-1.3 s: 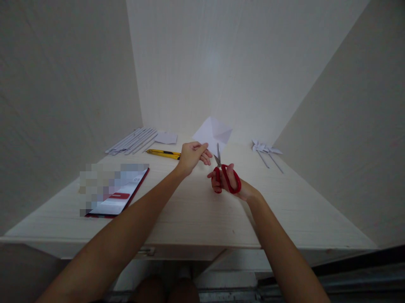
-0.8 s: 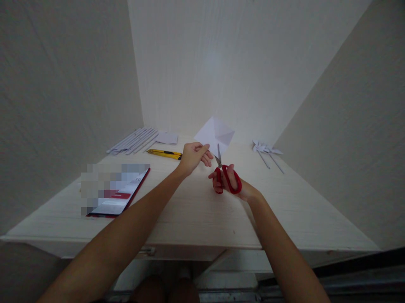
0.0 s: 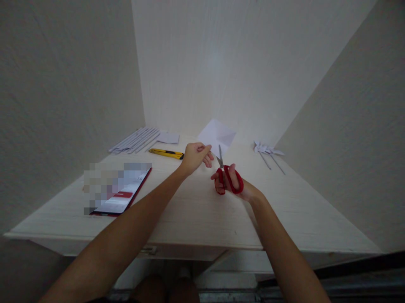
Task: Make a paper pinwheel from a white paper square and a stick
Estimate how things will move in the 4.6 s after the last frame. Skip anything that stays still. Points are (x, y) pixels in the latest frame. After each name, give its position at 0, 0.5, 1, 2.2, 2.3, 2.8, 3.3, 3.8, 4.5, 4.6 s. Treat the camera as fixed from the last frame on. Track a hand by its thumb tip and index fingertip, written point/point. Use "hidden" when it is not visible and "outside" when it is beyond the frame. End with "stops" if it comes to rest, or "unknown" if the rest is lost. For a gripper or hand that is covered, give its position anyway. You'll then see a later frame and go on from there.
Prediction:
right hand: (231, 162)/(212, 179) (231, 162)/(213, 180) (229, 163)/(216, 179) (225, 165)/(222, 180) stops

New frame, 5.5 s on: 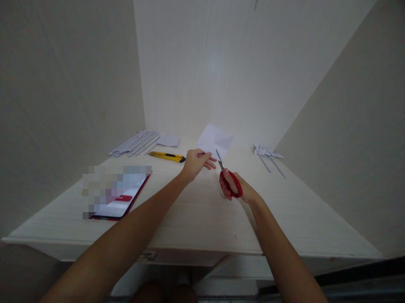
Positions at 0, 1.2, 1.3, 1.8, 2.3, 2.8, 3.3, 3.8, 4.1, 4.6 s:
white paper square: (215, 141) (213, 144) (211, 144) (211, 144) (212, 144) (213, 144) (208, 144) (216, 152) (223, 158) (230, 155)
red-handled scissors: (225, 174) (225, 175) (225, 175) (225, 176) (225, 176) (226, 177) (224, 177) (251, 162) (241, 166) (247, 164)
left hand: (212, 154)/(211, 159) (212, 155)/(211, 159) (212, 154)/(211, 160) (212, 153)/(212, 162) (211, 153)/(212, 162) (212, 153)/(211, 162) (206, 152)/(205, 157) (207, 155)/(208, 155) (215, 158)/(214, 160) (222, 161)/(222, 168)
right hand: (223, 169)/(223, 187) (222, 171)/(225, 189) (221, 172)/(226, 189) (228, 172)/(223, 187) (224, 172)/(226, 188) (220, 173)/(226, 190) (226, 181)/(220, 190) (240, 158)/(238, 160) (229, 167)/(235, 173) (235, 161)/(238, 168)

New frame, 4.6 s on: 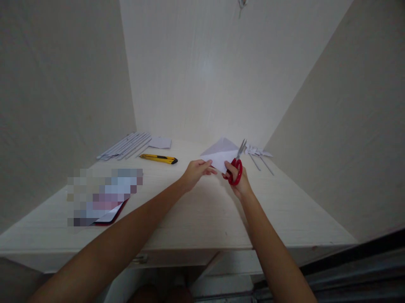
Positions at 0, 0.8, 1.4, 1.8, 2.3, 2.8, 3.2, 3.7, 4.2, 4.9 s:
white paper square: (221, 155) (204, 142) stops
red-handled scissors: (237, 163) (219, 174) (214, 176) stops
left hand: (213, 161)/(214, 168) (196, 148)/(196, 155) (202, 151)/(200, 157) stops
right hand: (226, 161)/(229, 168) (223, 164)/(210, 178) (220, 167)/(206, 183) (223, 165)/(207, 184) (222, 165)/(209, 183) (220, 166)/(209, 185) (219, 166)/(209, 184) (218, 167)/(211, 184) (217, 168)/(212, 184) (215, 168)/(212, 184)

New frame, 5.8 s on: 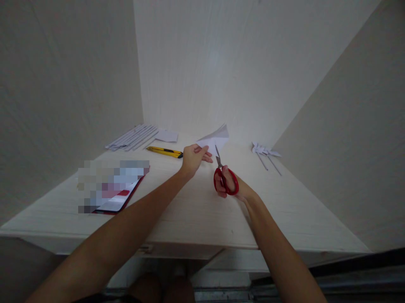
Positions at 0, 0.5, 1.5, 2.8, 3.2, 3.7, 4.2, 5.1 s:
white paper square: (215, 139) (214, 138) (205, 140) (213, 139) (206, 132) (205, 132) (211, 133) (215, 137)
red-handled scissors: (221, 172) (222, 171) (233, 162) (243, 160) (228, 168) (231, 165) (222, 173) (223, 172)
left hand: (209, 147)/(207, 152) (209, 147)/(208, 152) (196, 141)/(194, 142) (207, 148)/(207, 156) (202, 142)/(201, 150) (202, 142)/(200, 150) (205, 142)/(203, 151) (209, 147)/(205, 157)
right hand: (224, 165)/(218, 181) (224, 165)/(219, 181) (233, 160)/(222, 167) (239, 155)/(232, 162) (227, 168)/(216, 171) (223, 168)/(225, 170) (226, 166)/(211, 179) (228, 165)/(211, 180)

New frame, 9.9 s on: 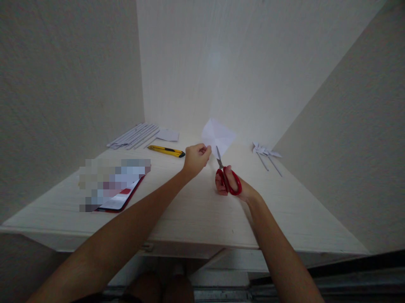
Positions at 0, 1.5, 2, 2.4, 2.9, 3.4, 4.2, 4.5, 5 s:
white paper square: (217, 137) (216, 137) (216, 137) (216, 137) (215, 137) (216, 137) (211, 151) (209, 163) (211, 170)
red-handled scissors: (223, 172) (224, 172) (224, 172) (224, 172) (224, 171) (224, 171) (239, 169) (238, 173) (237, 174)
left hand: (212, 147)/(207, 157) (210, 149)/(207, 158) (211, 149)/(207, 159) (211, 149)/(207, 159) (211, 150)/(208, 160) (210, 149)/(206, 159) (202, 155)/(201, 154) (201, 160)/(202, 156) (203, 162)/(212, 152)
right hand: (226, 165)/(220, 181) (226, 165)/(222, 181) (225, 166)/(224, 182) (225, 167)/(224, 182) (224, 167)/(224, 182) (224, 167)/(225, 184) (237, 173)/(239, 174) (240, 176)/(242, 176) (241, 176)/(246, 173)

